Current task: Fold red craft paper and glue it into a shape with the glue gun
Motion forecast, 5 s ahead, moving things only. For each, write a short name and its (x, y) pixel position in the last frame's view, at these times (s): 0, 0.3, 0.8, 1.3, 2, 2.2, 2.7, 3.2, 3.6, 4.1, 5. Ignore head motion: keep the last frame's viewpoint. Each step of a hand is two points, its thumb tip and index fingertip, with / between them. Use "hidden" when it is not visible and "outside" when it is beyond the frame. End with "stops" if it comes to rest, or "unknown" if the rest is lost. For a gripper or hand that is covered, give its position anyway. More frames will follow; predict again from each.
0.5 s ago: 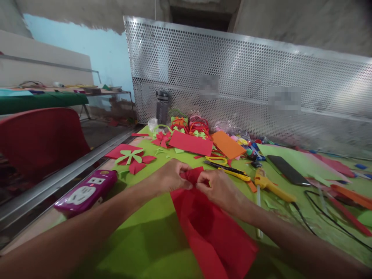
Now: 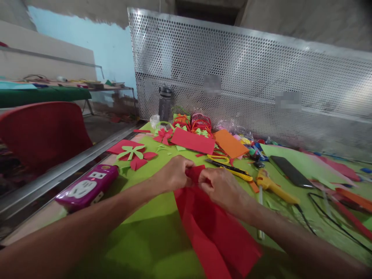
large creased red craft paper sheet: (212, 225) (208, 220) (212, 207) (214, 199) (210, 191) (211, 192) (210, 194) (211, 195) (212, 193) (211, 197) (218, 202)
left hand: (193, 184)/(190, 182) (189, 180)/(196, 177) (192, 170)/(199, 172) (198, 163)/(201, 164) (198, 163)/(198, 170) (200, 163)/(200, 168) (197, 165)/(198, 168) (195, 161)/(197, 166) (200, 165)/(203, 162) (199, 161)/(197, 166) (199, 164)/(196, 169)
right hand: (206, 184)/(203, 189) (207, 186)/(194, 156) (214, 176)/(199, 154) (219, 173)/(208, 138) (214, 167)/(210, 170) (216, 168)/(212, 172) (218, 168)/(213, 174) (220, 167)/(218, 174) (218, 166)/(216, 172) unknown

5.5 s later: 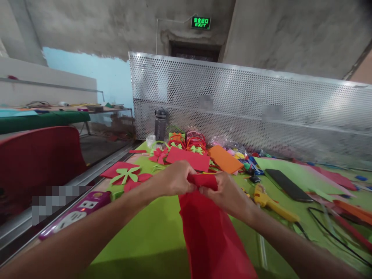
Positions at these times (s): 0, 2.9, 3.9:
large creased red craft paper sheet: (212, 227) (194, 249) (203, 251)
left hand: (193, 189)/(190, 192) (181, 211)/(178, 214) (182, 210)/(190, 202)
right hand: (204, 189)/(207, 195) (207, 207)/(213, 209) (211, 211)/(193, 210)

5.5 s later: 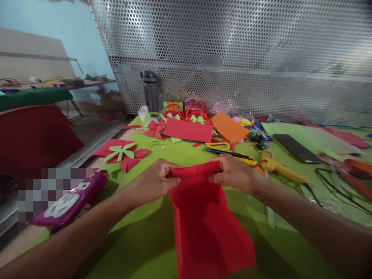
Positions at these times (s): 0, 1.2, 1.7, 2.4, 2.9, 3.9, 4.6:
large creased red craft paper sheet: (206, 218) (203, 231) (206, 231) (202, 231) (199, 231) (194, 228) (196, 231)
left hand: (183, 184)/(193, 179) (170, 188)/(194, 189) (179, 191)/(199, 177) (190, 196)/(207, 188) unknown
right hand: (208, 182)/(201, 174) (205, 187)/(215, 190) (200, 183)/(200, 186) (201, 182)/(201, 186) (198, 185)/(199, 188) (195, 184)/(183, 180) (202, 183)/(188, 189)

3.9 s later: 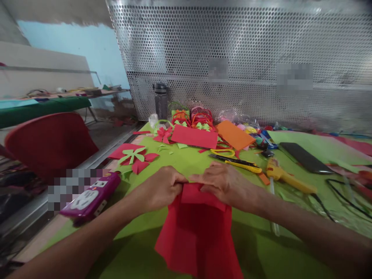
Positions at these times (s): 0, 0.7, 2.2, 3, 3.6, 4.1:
large creased red craft paper sheet: (199, 229) (201, 232) (210, 232) (213, 219) stops
left hand: (175, 189)/(182, 199) (178, 190)/(182, 202) (185, 187)/(179, 191) (196, 183)/(199, 188) (193, 182)/(192, 190) (193, 182)/(190, 191)
right hand: (201, 187)/(189, 182) (207, 187)/(194, 192) (206, 185)/(206, 192) (208, 175)/(211, 182) (212, 177)/(209, 187) (213, 179)/(211, 190)

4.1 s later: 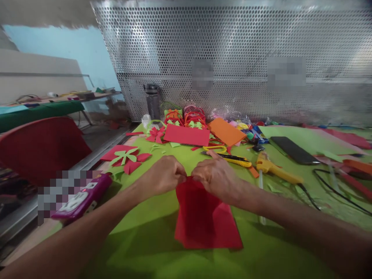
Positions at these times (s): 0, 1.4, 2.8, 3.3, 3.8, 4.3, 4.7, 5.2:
large creased red craft paper sheet: (204, 214) (198, 215) (205, 211) (205, 213) (196, 186) (191, 190) (190, 199) (192, 206)
left hand: (182, 179)/(180, 188) (181, 174)/(186, 181) (180, 175)/(187, 180) (187, 180)/(195, 180) (180, 161)/(187, 160) (179, 162)/(184, 166) (192, 164)/(180, 179) (192, 171)/(187, 182)
right hand: (202, 175)/(200, 186) (204, 173)/(205, 182) (206, 172)/(210, 184) (202, 177)/(195, 185) (210, 167)/(196, 146) (211, 161)/(200, 163) (208, 168)/(202, 174) (206, 170)/(198, 171)

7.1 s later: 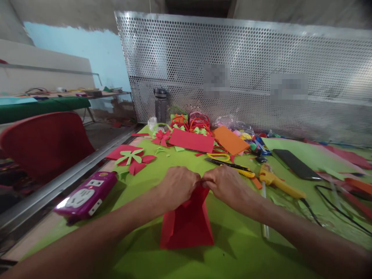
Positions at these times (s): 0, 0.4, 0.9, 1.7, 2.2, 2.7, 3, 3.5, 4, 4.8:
large creased red craft paper sheet: (187, 216) (193, 203) (190, 203) (188, 209) (187, 208) (185, 203) (185, 201) (185, 199) (184, 200) (191, 205)
left hand: (194, 182)/(192, 188) (182, 172)/(184, 178) (187, 170)/(191, 172) (183, 184)/(189, 189) (183, 183)/(189, 189) (182, 182)/(189, 187) (181, 181)/(188, 186) (180, 182)/(188, 186) (184, 180)/(188, 184) (182, 175)/(189, 182)
right hand: (208, 182)/(209, 191) (213, 173)/(216, 181) (213, 174)/(216, 183) (210, 179)/(211, 188) (209, 178)/(207, 187) (212, 176)/(213, 187) (213, 176)/(215, 188) (217, 178)/(213, 187) (209, 176)/(205, 183) (217, 175)/(215, 186)

